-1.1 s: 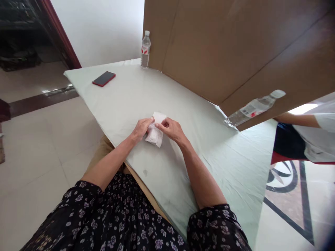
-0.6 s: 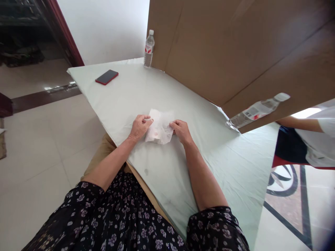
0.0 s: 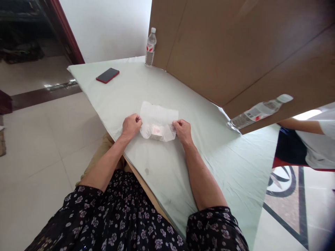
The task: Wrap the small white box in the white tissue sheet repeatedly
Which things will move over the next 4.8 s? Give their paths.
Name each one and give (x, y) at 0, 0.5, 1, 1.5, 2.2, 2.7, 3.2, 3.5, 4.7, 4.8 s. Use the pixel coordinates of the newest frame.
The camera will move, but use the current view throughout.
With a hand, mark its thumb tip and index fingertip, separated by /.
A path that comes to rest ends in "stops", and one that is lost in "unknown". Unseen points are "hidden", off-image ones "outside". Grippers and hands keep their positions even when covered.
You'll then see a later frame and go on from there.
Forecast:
small white box with red print: (157, 132) (157, 132) (157, 132) (161, 135) (192, 136) stops
white tissue sheet: (158, 122) (156, 125) (155, 134) stops
left hand: (139, 121)/(141, 121) (149, 127)/(152, 117) (148, 136)/(149, 132) (151, 150)/(152, 127) (150, 146)/(152, 129) (142, 148)/(143, 128) (146, 144)/(149, 129) (142, 146)/(145, 128) (148, 146)/(149, 129) (148, 146)/(149, 128)
right hand: (174, 122)/(174, 125) (161, 125)/(163, 118) (164, 143)/(163, 146) (163, 137)/(161, 127) (165, 139)/(164, 129) (157, 152)/(160, 133) unknown

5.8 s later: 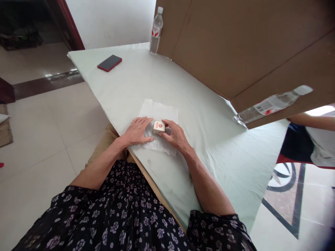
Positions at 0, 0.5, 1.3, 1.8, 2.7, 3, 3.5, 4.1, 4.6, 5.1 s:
white tissue sheet: (158, 127) (158, 127) (158, 127) (158, 127) (158, 127) (157, 126) (158, 123) (159, 118) stops
left hand: (152, 138)/(153, 119) (152, 139)/(153, 119) (151, 139)/(154, 121) (149, 133)/(151, 117) (145, 137)/(152, 127) (144, 139)/(152, 128) (151, 144)/(157, 134) (155, 127)/(155, 128) (157, 123)/(155, 125) (157, 122)/(156, 124)
right hand: (160, 132)/(160, 121) (159, 132)/(159, 121) (160, 133)/(160, 121) (164, 133)/(165, 127) (159, 152)/(161, 152) (163, 147)/(162, 152) (166, 142)/(164, 145) (166, 130)/(166, 129) (165, 124)/(166, 127) (165, 123)/(167, 126)

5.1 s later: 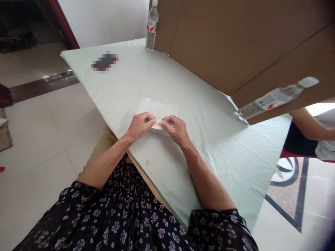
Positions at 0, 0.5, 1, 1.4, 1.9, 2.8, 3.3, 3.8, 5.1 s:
white tissue sheet: (158, 116) (158, 117) (158, 115) (156, 116) (155, 115) (159, 113) (162, 115) (166, 120) (160, 114)
left hand: (154, 121)/(153, 123) (154, 122)/(154, 123) (153, 122)/(153, 121) (141, 121)/(142, 115) (143, 123)/(137, 122) (149, 120)/(147, 119) (149, 121)/(153, 120) (154, 125)/(159, 126) (156, 127)/(161, 125)
right hand: (163, 122)/(165, 125) (164, 122)/(165, 123) (159, 129)/(155, 129) (154, 130)/(152, 124) (154, 129)/(151, 124) (154, 128)/(152, 124) (156, 131)/(154, 128) (179, 128)/(182, 124) (162, 122)/(169, 111)

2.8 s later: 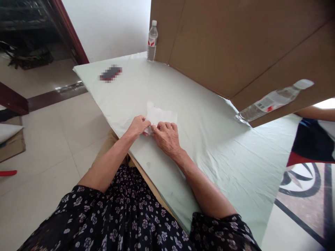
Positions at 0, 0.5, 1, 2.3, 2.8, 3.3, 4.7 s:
white tissue sheet: (160, 118) (163, 119) (166, 123) (159, 118) (159, 116) (160, 119) (161, 120)
left hand: (150, 124)/(148, 123) (150, 125)/(154, 123) (155, 128)/(160, 129) (157, 130)/(162, 128) (159, 130)/(158, 131) (158, 128)/(160, 131) (158, 129)/(157, 121)
right hand: (155, 132)/(153, 128) (157, 134)/(155, 131) (179, 131)/(182, 127) (162, 125)/(169, 115) (167, 130)/(162, 115) (171, 121)/(172, 114) (160, 110)/(161, 114)

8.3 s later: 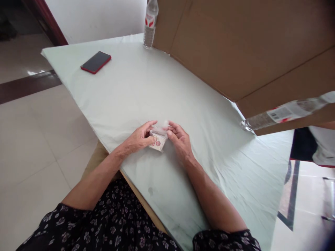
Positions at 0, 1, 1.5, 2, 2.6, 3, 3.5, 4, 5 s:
small white box with red print: (158, 142) (158, 138) (158, 137) (159, 136) (161, 131) (160, 131) (159, 131) (157, 130) (160, 128)
white tissue sheet: (159, 137) (158, 137) (158, 136) (159, 136) (161, 131) (160, 131) (159, 131) (157, 130) (159, 128)
left hand: (158, 141)/(158, 122) (157, 132)/(159, 130) (155, 131)/(157, 129) (154, 132)/(157, 129) (152, 131)/(153, 121) (152, 133)/(152, 119) (153, 137)/(152, 115) (151, 137)/(152, 116) (150, 131)/(155, 120)
right hand: (167, 131)/(166, 122) (163, 134)/(159, 132) (166, 143)/(159, 137) (156, 144)/(158, 124) (159, 139)/(164, 122) (158, 142)/(167, 119) (159, 139)/(161, 122) (156, 138)/(160, 121) (158, 135)/(162, 120)

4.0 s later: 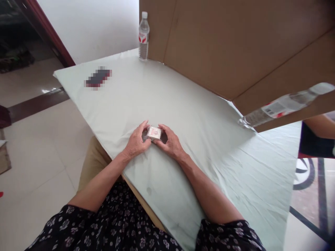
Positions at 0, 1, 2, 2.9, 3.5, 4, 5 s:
left hand: (148, 140)/(148, 121) (147, 135)/(151, 124) (95, 148)/(97, 142) (82, 156)/(84, 149) (92, 155)/(96, 149) (95, 154)/(99, 149) (104, 157)/(109, 152)

